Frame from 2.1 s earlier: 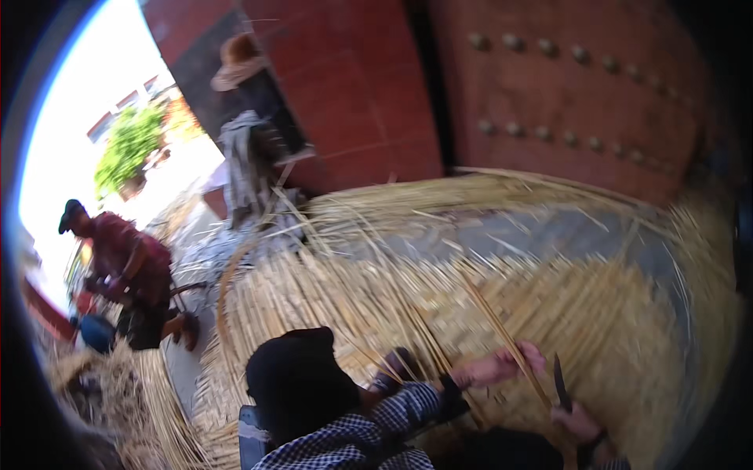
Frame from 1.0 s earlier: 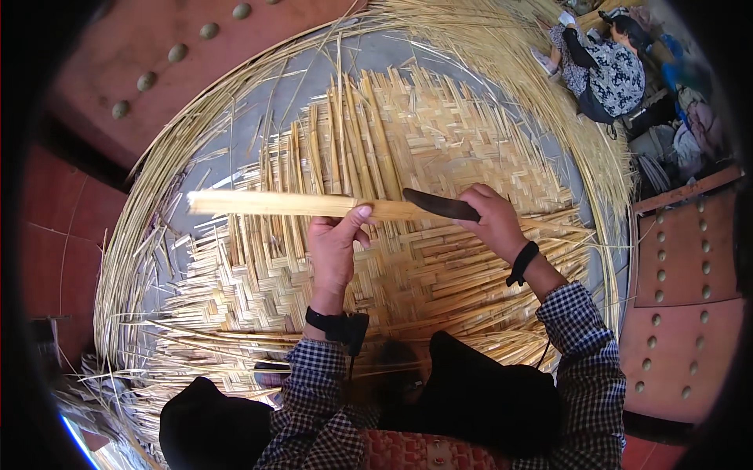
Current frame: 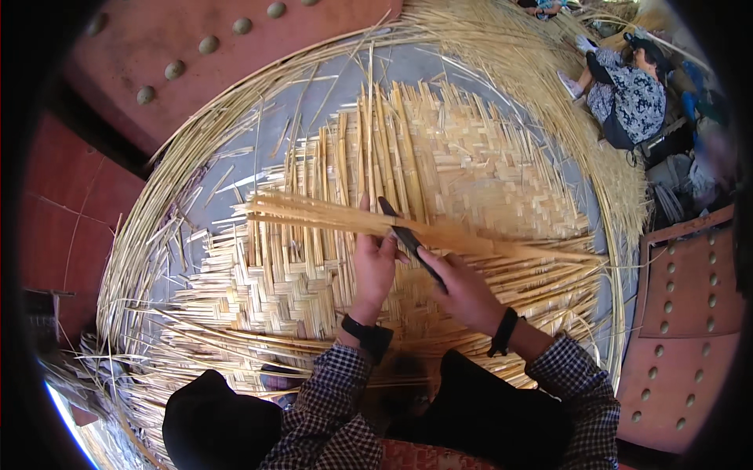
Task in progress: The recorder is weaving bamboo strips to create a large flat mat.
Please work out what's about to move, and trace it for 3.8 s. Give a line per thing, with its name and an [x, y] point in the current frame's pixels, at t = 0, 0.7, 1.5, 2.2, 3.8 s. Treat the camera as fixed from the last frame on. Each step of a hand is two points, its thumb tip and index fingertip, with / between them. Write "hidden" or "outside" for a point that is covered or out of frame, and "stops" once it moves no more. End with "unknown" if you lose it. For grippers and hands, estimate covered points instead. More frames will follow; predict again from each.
dark-bladed knife: [412, 243] [395, 290] [493, 254] [610, 287] [552, 176]
long flat bamboo strip: [418, 231] [419, 239] [432, 246] [434, 217] [394, 199]
left hand: [393, 233]/[379, 206] [386, 231]/[389, 228] [371, 232]/[369, 225] [189, 272]/[192, 269] [143, 312]/[148, 308]
right hand: [437, 288]/[425, 248] [429, 342]/[439, 321] [497, 290]/[505, 301] [598, 304]/[598, 305] [557, 203]/[565, 205]

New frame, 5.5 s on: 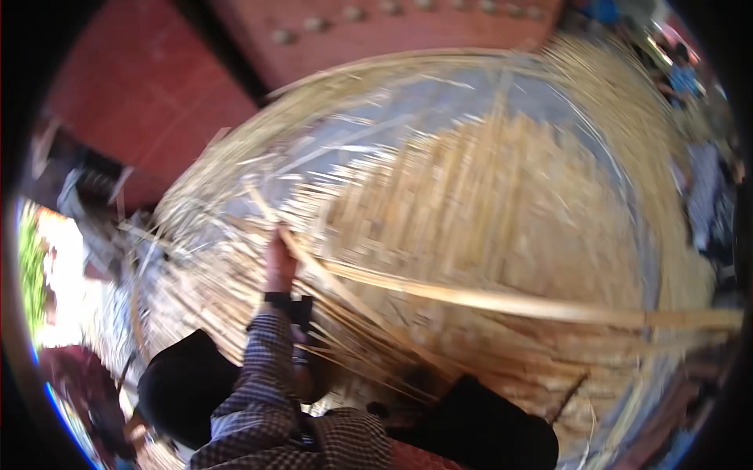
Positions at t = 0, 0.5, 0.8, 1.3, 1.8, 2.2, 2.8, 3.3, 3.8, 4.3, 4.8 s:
long flat bamboo strip: [506, 303] [388, 283] [500, 306] [461, 292] [501, 262] [524, 241] [523, 253] [455, 241] [487, 240] [439, 219] [447, 264]
narrow bamboo strip: [341, 291] [272, 245] [345, 303] [303, 264] stops
left hand: [277, 227]/[286, 225] [261, 223]/[272, 230] [265, 220]/[279, 217] [309, 234]/[306, 232] [418, 251]/[420, 244] [439, 228]/[427, 223] [437, 187]/[458, 209] [464, 194]/[484, 213] [450, 207]/[454, 190] [398, 201]/[402, 197] [379, 230]/[389, 233]

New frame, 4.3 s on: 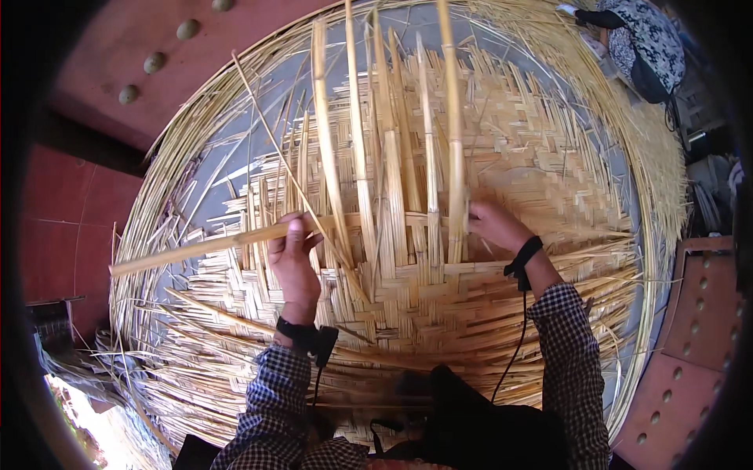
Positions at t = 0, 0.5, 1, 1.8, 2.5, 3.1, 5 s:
long flat bamboo strip: [353, 221] [397, 257] [398, 255] [350, 257] [328, 285] [341, 289] [306, 258]
left hand: [294, 226]/[298, 217] [301, 252]/[313, 249] [298, 255]/[302, 252] [310, 255]/[315, 253] [313, 237]/[315, 230] [322, 249]/[323, 240] [292, 252]/[276, 232]
right hand: [462, 223]/[462, 218] [452, 243]/[456, 243] [451, 243]/[452, 243] [484, 242]/[487, 241] [344, 284]/[344, 279] [351, 287]/[352, 279] [313, 255]/[314, 246]

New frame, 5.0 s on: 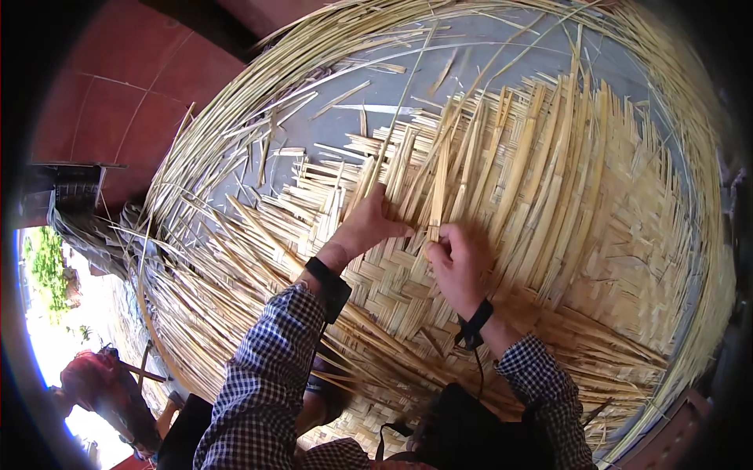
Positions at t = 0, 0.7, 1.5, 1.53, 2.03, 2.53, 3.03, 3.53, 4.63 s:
long flat bamboo strip: [433, 253] [387, 239] [367, 220] [367, 220] [367, 220] hidden hidden hidden hidden
long flat bamboo strip: [144, 308] [144, 308] [144, 308] [144, 308] [144, 308] [144, 308] [144, 308] [144, 308] [142, 290]
left hand: [410, 230]/[398, 197] [299, 220]/[301, 218] [355, 204]/[357, 193] [354, 204]/[358, 194] [322, 209]/[327, 202] [277, 202]/[274, 188] [261, 334]/[267, 331] [267, 324]/[252, 332] [134, 197]/[141, 191]
right hand: [434, 246]/[441, 238] [414, 233]/[412, 214] [372, 227]/[373, 229] [375, 221]/[376, 226] [403, 216]/[401, 198] [431, 287]/[427, 258] [421, 365]/[414, 359] [430, 371]/[429, 361] [593, 354]/[593, 348]

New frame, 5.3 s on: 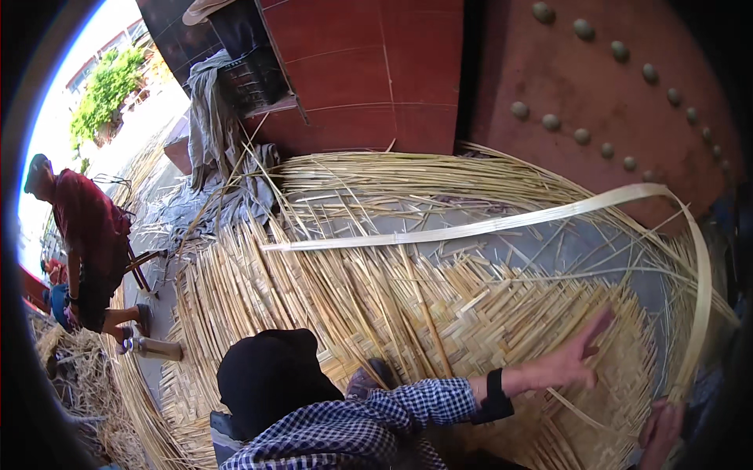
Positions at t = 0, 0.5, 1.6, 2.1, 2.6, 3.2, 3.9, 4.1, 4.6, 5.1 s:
long flat bamboo strip: [612, 197] [528, 370] [504, 400] [544, 410] [563, 421] [566, 396] [596, 400] [597, 386] [537, 463] [575, 391]
left hand: [589, 388]/[604, 305] [528, 334]/[536, 337] [514, 374]/[516, 371] [532, 395]/[529, 391] [544, 358]/[536, 352] [544, 355]/[536, 344] [563, 373]/[558, 369] [563, 373]/[550, 372] [583, 368]/[579, 373] [590, 382]/[587, 375]

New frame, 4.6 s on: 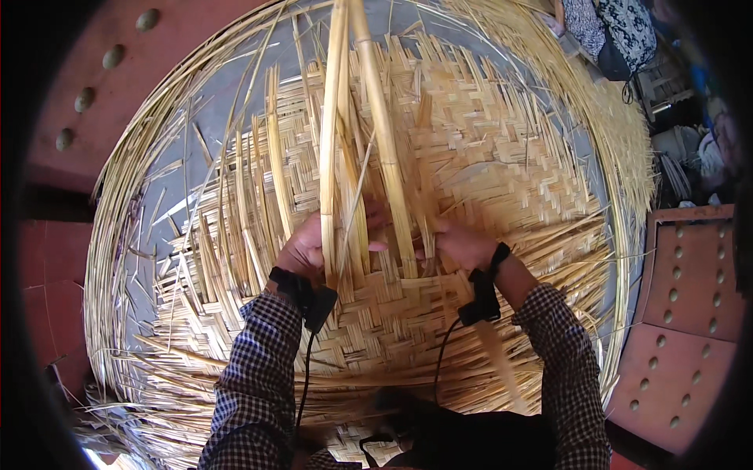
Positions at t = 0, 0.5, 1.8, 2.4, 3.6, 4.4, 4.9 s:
long flat bamboo strip: [471, 311] [396, 217] [298, 270] [313, 269] [297, 273] [277, 283] [276, 286]
left hand: [355, 201]/[374, 196] [383, 207]/[378, 194] [271, 275]/[275, 276] [266, 276]/[266, 274] [267, 301]/[269, 292] [233, 296]/[233, 297] [254, 256]/[248, 253]
right hand: [418, 233]/[412, 239] [408, 251]/[411, 239] [456, 230]/[455, 221] [435, 258]/[438, 257] [332, 311]/[332, 306] [299, 293]/[295, 267] [309, 290]/[315, 281]

